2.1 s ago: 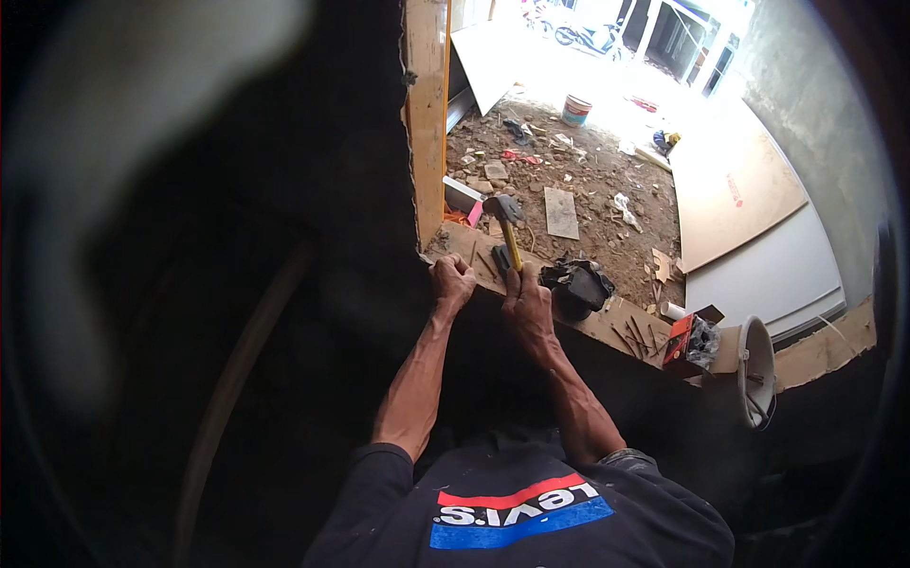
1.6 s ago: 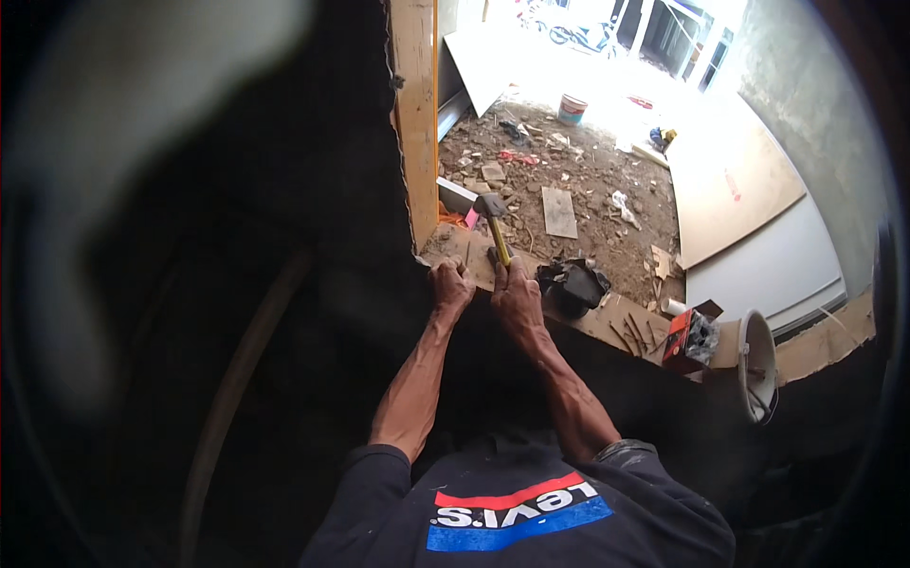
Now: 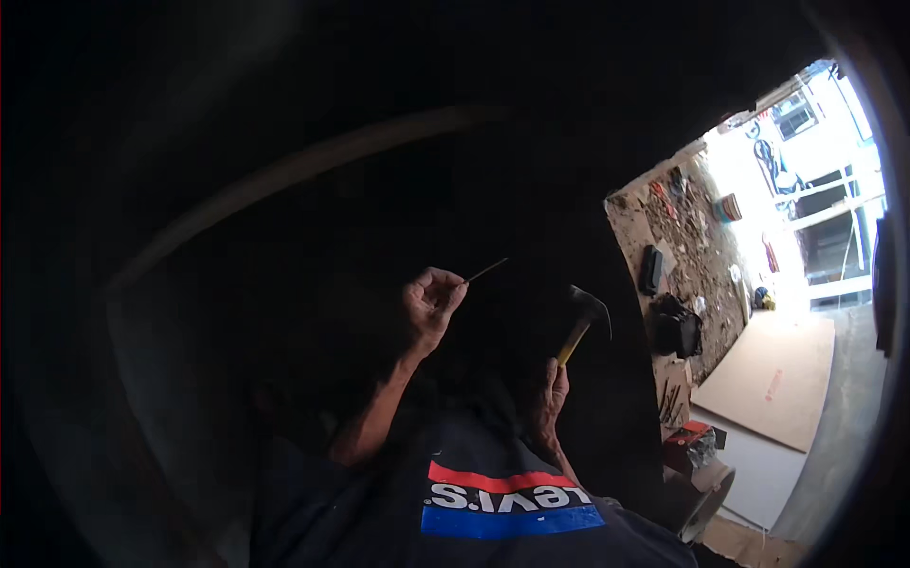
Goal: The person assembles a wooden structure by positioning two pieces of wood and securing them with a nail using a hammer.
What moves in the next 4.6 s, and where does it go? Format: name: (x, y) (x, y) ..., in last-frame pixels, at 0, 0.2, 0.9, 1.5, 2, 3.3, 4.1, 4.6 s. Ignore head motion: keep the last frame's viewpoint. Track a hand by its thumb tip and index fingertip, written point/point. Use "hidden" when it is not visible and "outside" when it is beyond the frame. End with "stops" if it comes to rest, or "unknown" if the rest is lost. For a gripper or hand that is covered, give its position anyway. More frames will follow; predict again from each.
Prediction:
yellow-handled claw hammer: (577, 332) (570, 324) (642, 337) (652, 264) (660, 228) (560, 400) (508, 431) (494, 458)
long metal nail: (486, 270) (474, 275) (629, 237) (620, 221) (620, 229) (488, 386) (497, 473) (354, 516)
left hand: (465, 282)/(463, 283) (459, 304)/(454, 301) (615, 249)/(616, 249) (610, 236)/(609, 237) (611, 240)/(613, 241) (475, 378)/(477, 372) (492, 475)/(489, 466) (340, 516)/(345, 512)
right hand: (554, 360)/(544, 367) (550, 354)/(539, 360) (617, 357)/(606, 364) (640, 291)/(636, 297) (643, 258)/(643, 263) (527, 425)/(541, 426) (490, 473)/(504, 466) (493, 477)/(488, 484)

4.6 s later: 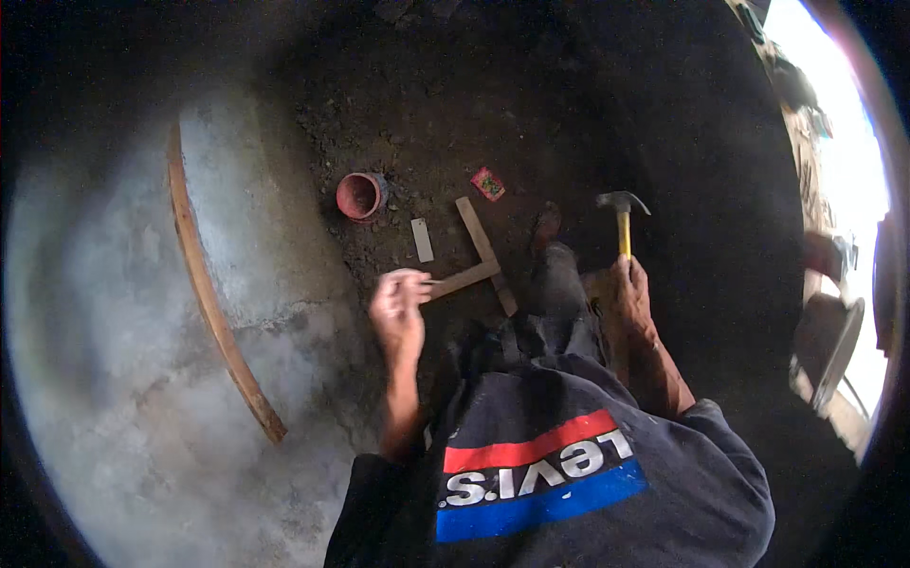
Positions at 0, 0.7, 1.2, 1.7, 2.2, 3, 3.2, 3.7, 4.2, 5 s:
yellow-handled claw hammer: (624, 229) (593, 392) (564, 405) (538, 399) (506, 315) (490, 287) (486, 287) (518, 297) (505, 293) (497, 290)
long metal nail: (431, 283) (348, 378) (375, 387) (415, 303) (413, 265) (497, 236) (504, 243) (498, 259) stops
left hand: (410, 278)/(419, 277) (335, 371)/(340, 370) (358, 380)/(363, 379) (408, 283)/(409, 287) (412, 250)/(412, 254) (501, 233)/(499, 232) (508, 238)/(506, 237) (496, 255)/(498, 254) (493, 258)/(498, 257) (489, 260)/(498, 261)
right hand: (622, 258)/(614, 274) (578, 410)/(565, 404) (555, 427)/(544, 425) (529, 416)/(519, 418) (496, 328)/(492, 335) (489, 301)/(494, 300) (487, 301)/(493, 301) (507, 303)/(504, 304) (494, 299)/(495, 300) (484, 297)/(487, 298)

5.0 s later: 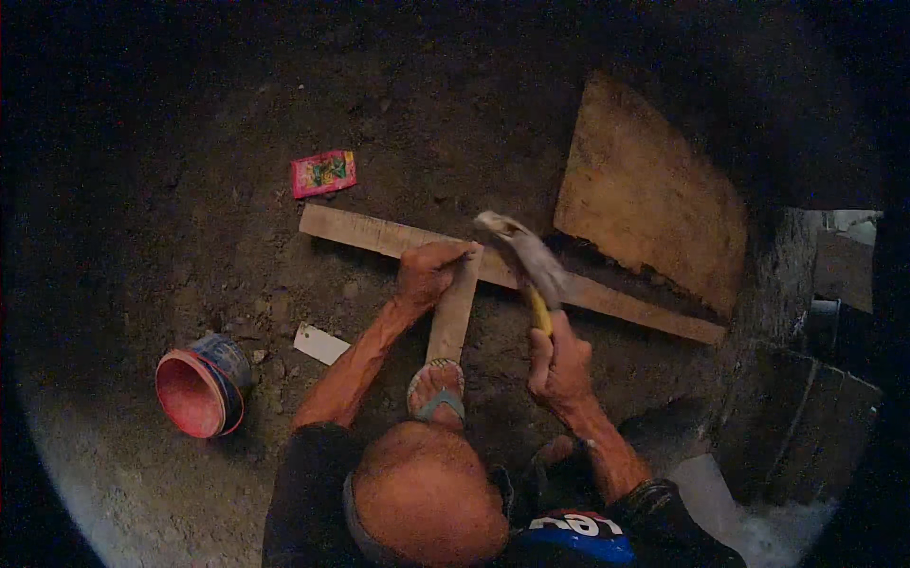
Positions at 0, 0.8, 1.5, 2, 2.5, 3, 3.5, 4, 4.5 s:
yellow-handled claw hammer: (535, 293) (587, 299) (531, 294) (558, 307) (510, 253) (559, 258) (566, 266) (577, 257) (597, 244)
left hand: (456, 265)/(470, 248) (458, 289)/(425, 268) (470, 296)/(458, 278) (472, 297)/(459, 280) (474, 290)/(460, 275) (473, 291)/(461, 271) (476, 295)/(462, 276) stops
right hand: (527, 332)/(533, 326) (550, 336)/(554, 330) (540, 324)/(550, 326) (566, 328)/(566, 326) (536, 311)/(550, 305) (574, 316)/(572, 300) (581, 319)/(578, 313) (587, 320)/(589, 314) (578, 316)/(578, 317)

